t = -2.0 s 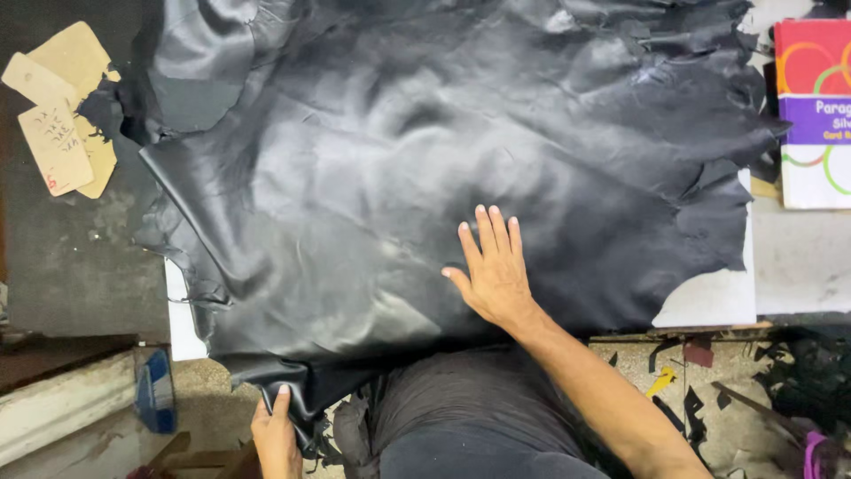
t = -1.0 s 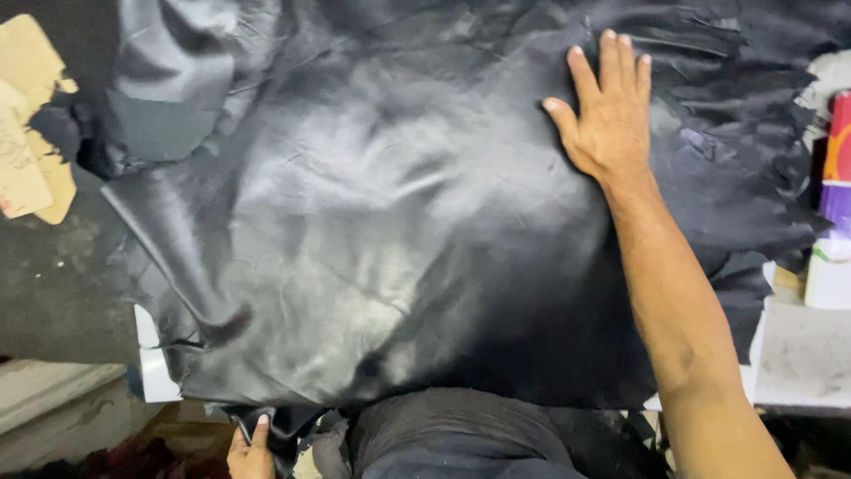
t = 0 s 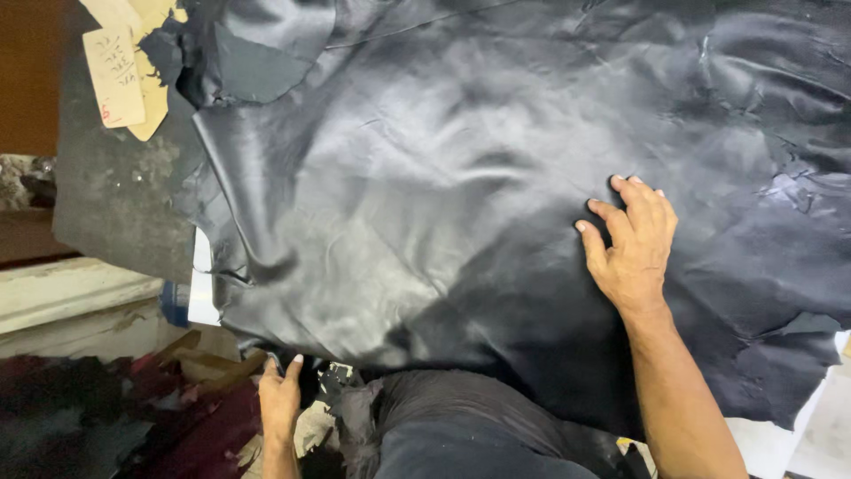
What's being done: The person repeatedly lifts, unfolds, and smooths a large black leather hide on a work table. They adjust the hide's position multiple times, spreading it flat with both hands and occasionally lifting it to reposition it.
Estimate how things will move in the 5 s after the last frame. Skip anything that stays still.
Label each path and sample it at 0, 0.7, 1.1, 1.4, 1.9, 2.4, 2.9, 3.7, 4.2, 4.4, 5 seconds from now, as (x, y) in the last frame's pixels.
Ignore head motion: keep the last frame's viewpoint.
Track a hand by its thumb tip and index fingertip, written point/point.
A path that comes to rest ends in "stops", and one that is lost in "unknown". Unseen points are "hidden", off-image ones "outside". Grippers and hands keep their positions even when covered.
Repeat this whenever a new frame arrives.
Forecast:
black leather hide: (485, 213) (503, 193) (506, 204) (481, 240) (471, 247) (472, 256) (476, 241) (468, 245) (520, 225) (522, 240) (514, 258)
left hand: (299, 353)/(296, 349) (304, 367)/(302, 353) (294, 353)/(301, 343) (254, 376)/(266, 358) (225, 382)/(242, 356) (230, 388)/(231, 374) (231, 395)/(233, 385) (218, 362)/(224, 355) (318, 309)/(310, 286) (344, 294)/(338, 257) (384, 269)/(394, 216)
right hand: (582, 227)/(595, 207) (528, 383)/(532, 353) (690, 454)/(719, 442) (493, 410)/(494, 379) (524, 476)/(533, 449) (528, 465)/(529, 445) (517, 456)/(519, 433) (545, 461)/(539, 438) (542, 418)/(543, 405) (539, 425)/(537, 415) (525, 439)/(525, 433)

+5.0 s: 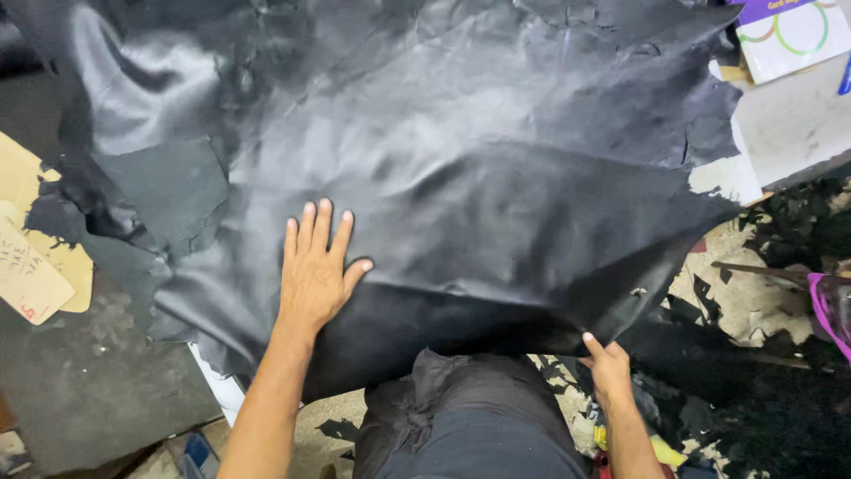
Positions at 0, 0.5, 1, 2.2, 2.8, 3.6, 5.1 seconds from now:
black leather hide: (465, 206) (451, 229) (493, 266) outside outside hidden hidden
black leather hide with holes: hidden (398, 70) (398, 70) hidden hidden (452, 299) (519, 292)
left hand: (371, 264)/(348, 214) (366, 396)/(352, 321) (393, 393)/(412, 337) outside outside (442, 377)/(445, 362) (431, 441)/(427, 439)
right hand: (582, 325)/(579, 322) (587, 344)/(583, 342) (653, 424)/(651, 421) outside outside (618, 403)/(619, 395) (546, 332)/(535, 323)

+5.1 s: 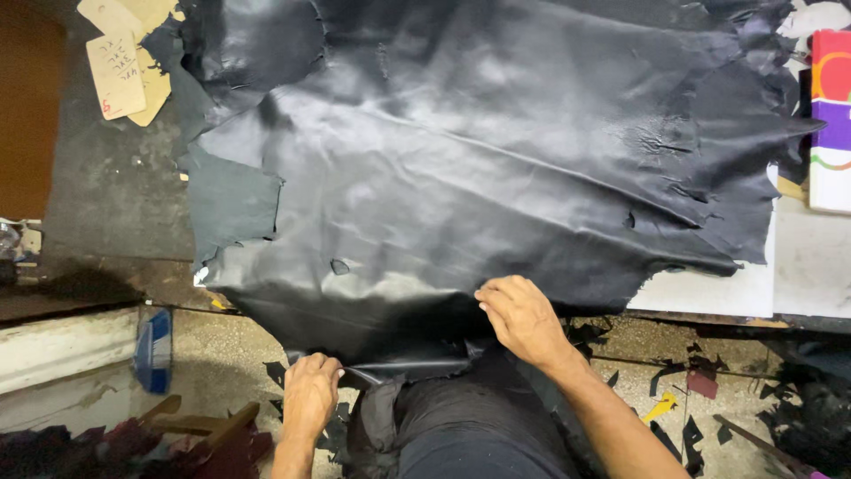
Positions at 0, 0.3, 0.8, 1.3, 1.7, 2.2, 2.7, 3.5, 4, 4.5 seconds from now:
black leather hide with holes: (452, 186) (441, 187) (451, 151) (450, 137) (470, 140) (480, 135) (475, 144) (446, 154) (446, 171) (450, 173)
left hand: (340, 371)/(339, 368) (336, 366)/(333, 360) (416, 298)/(417, 267) (444, 225)/(452, 170) (421, 88)/(415, 38) (407, 51)/(394, 6) (464, 164)/(451, 106) (277, 198)/(269, 174) (291, 264)/(292, 259) (322, 322)/(324, 318)
right hand: (484, 308)/(479, 295) (458, 326)/(453, 308) (477, 203)/(496, 164) (488, 207)/(506, 187) (602, 193)/(652, 157) (619, 200)/(670, 169) (622, 206)/(666, 177) (629, 185)/(670, 156) (660, 166)/(684, 133) (573, 318)/(585, 293)

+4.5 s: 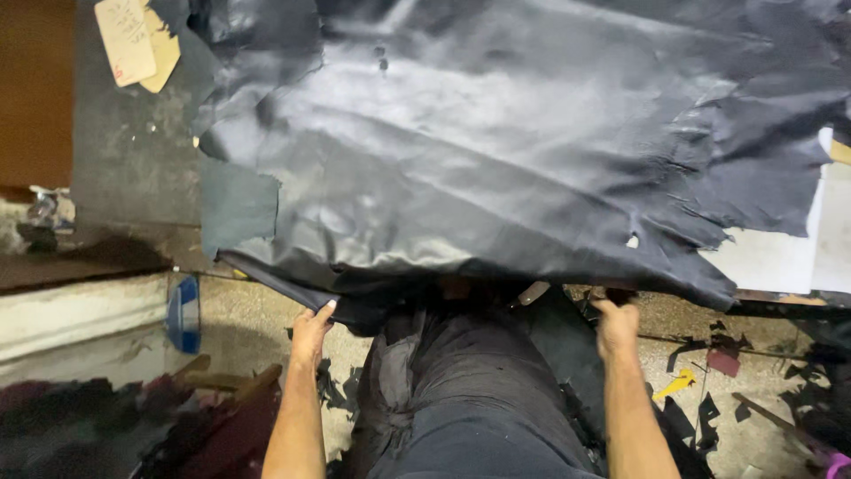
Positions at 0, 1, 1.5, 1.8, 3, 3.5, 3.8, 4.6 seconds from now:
black leather hide with holes: (465, 140) (432, 225) (422, 237) (410, 238) (425, 253) (423, 217) (442, 176) (470, 102)
left hand: (337, 290)/(340, 286) (257, 346)/(273, 327) (209, 375)/(217, 342) (194, 382)/(203, 345) (248, 366)/(248, 350) (244, 367)/(241, 349) (264, 340)/(254, 330) (463, 167)/(455, 119)
right hand: (589, 290)/(603, 265) (617, 355)/(604, 340) (576, 398)/(573, 388) (562, 404)/(563, 409) (574, 398)/(584, 416) (528, 399)/(533, 415) (507, 373)/(514, 367) (472, 164)/(467, 112)

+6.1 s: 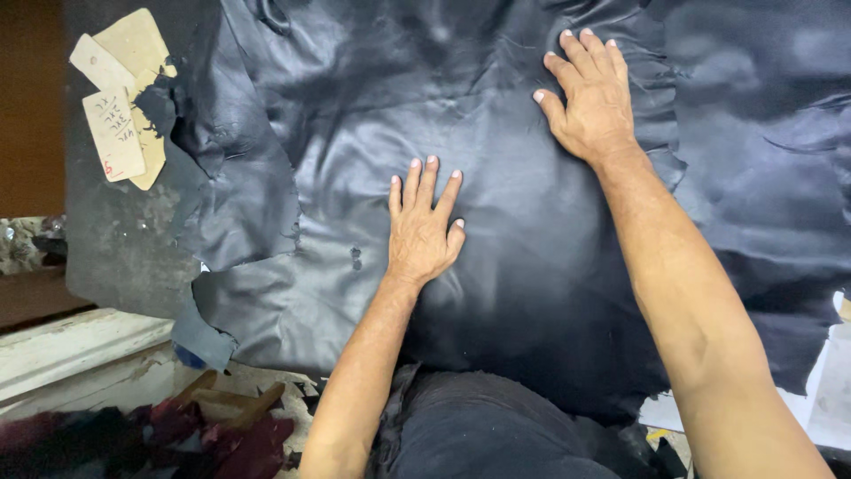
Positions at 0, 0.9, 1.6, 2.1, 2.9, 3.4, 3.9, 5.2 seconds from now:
black leather hide with holes: (472, 206) (479, 236) (479, 224) (470, 230) (458, 258) (519, 380) (443, 284) (408, 231)
left hand: (462, 224)/(456, 173) (464, 310)/(484, 276) (468, 305)/(465, 252) (395, 349)/(372, 300) (458, 145)/(458, 74) (505, 322)/(499, 303) (136, 243)/(132, 222) (304, 301)/(306, 299)
right hand: (528, 89)/(543, 46) (512, 267)/(522, 224) (509, 260)/(521, 218) (525, 341)/(546, 299) (597, 417)/(588, 416) outside unknown

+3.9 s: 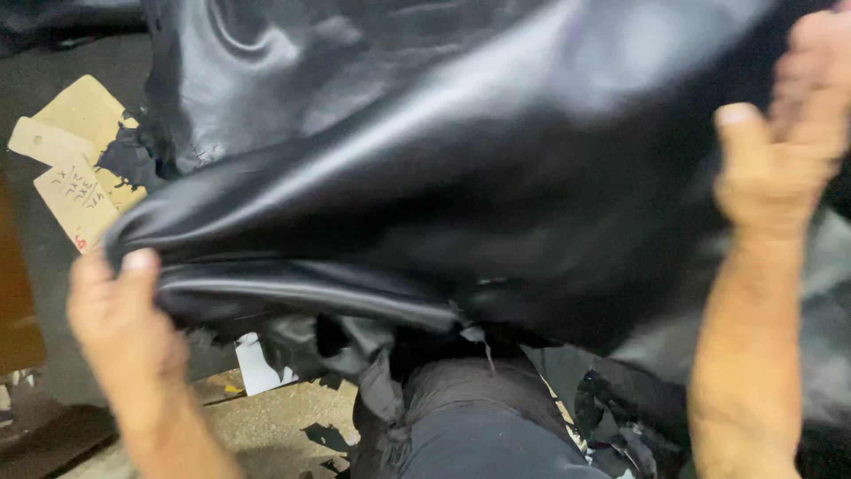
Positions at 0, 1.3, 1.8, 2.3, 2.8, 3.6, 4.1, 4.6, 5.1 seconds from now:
black leather hide with holes: (465, 206) (397, 217) (385, 231) (406, 238) (410, 232) (439, 270) (444, 265) (451, 252) (437, 246)
left hand: (162, 260)/(152, 241) (318, 329)/(318, 332) (357, 351)/(365, 345) (363, 370)/(377, 367) (455, 334)/(447, 346) (462, 447)/(457, 426) (454, 438)/(450, 423) (442, 442)/(433, 423) (462, 436)/(453, 409)

